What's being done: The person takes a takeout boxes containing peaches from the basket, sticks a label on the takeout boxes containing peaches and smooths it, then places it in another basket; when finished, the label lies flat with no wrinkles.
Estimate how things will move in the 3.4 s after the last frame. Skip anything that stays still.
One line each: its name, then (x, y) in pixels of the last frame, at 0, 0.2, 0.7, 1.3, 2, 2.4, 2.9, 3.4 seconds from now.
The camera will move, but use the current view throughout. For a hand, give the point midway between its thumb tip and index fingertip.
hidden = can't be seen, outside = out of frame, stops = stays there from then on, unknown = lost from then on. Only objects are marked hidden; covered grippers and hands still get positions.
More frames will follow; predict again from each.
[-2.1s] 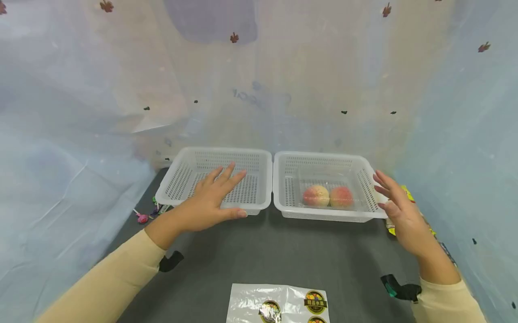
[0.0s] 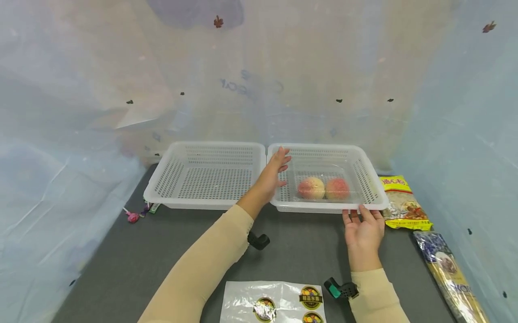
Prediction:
clear plastic box of peaches: (322, 181) (322, 181) (322, 181) (322, 181) (329, 182) (329, 180) (326, 167) (321, 167)
left hand: (284, 148) (280, 148) (276, 147) (289, 162) (300, 174) (297, 169) (291, 160) (282, 159)

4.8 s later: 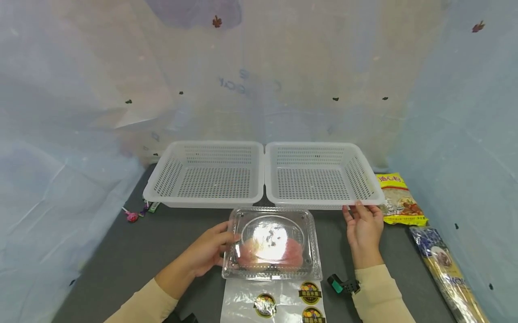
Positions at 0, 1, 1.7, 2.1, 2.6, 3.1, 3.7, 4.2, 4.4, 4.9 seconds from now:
white sticker backing sheet: (274, 301) (274, 301) (281, 301) (282, 294) (278, 243) (279, 203) stops
round black and gold label: (265, 305) (265, 305) (273, 306) (276, 298) (268, 243) (272, 205) (278, 200) (277, 198) (276, 202) (276, 204)
left hand: (236, 230) (210, 250) (236, 285) (243, 279) (233, 229) (237, 197) (244, 191) stops
right hand: (360, 198) (361, 198) (361, 198) (359, 202) (355, 209) (347, 189) (302, 189) (285, 202) (282, 205) (277, 209)

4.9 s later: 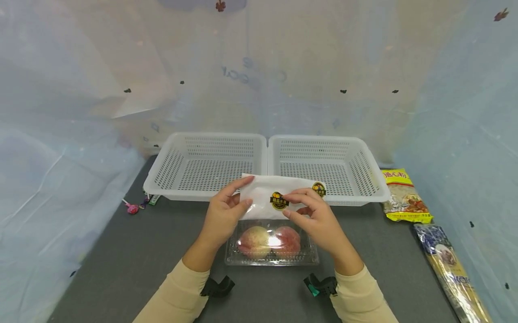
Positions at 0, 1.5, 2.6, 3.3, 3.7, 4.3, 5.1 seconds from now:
white sticker backing sheet: (282, 197) (280, 204) (287, 302) (289, 306) stops
round black and gold label: (279, 201) (293, 199) (294, 210) (283, 214) (272, 221) (272, 218) (270, 222)
left hand: (249, 190) (249, 196) (256, 290) (238, 252) (258, 219) (262, 219) (263, 224)
right hand: (281, 206) (296, 199) (297, 212) (286, 214) (275, 220) (275, 218) (270, 220)

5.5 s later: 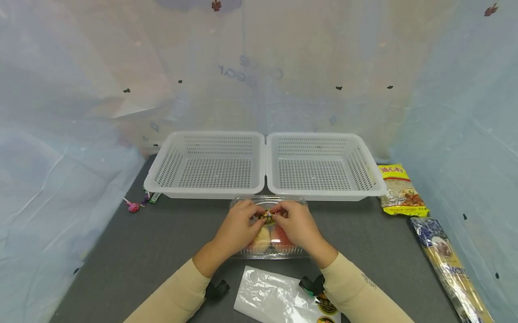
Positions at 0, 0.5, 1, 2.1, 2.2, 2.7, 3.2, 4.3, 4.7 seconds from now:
left hand: (261, 219) (260, 226) (263, 227) (264, 243) (263, 243) (258, 243) (255, 244) (166, 190) (155, 196)
right hand: (269, 216) (270, 221) (271, 218) (273, 233) (273, 233) (277, 232) (282, 233) (304, 214) (301, 217)

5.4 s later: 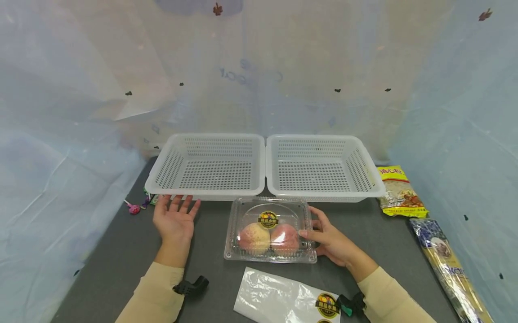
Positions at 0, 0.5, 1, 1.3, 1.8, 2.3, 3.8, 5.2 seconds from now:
clear plastic box of peaches: (270, 231) (270, 231) (268, 233) (270, 236) (255, 250) (250, 213) (227, 164) (208, 173)
round black and gold label: (268, 220) (267, 220) (265, 223) (264, 225) (249, 237) (248, 201) (220, 155) (203, 163)
right hand: (302, 219) (301, 219) (301, 221) (302, 218) (285, 228) (285, 201) (250, 152) (229, 169)

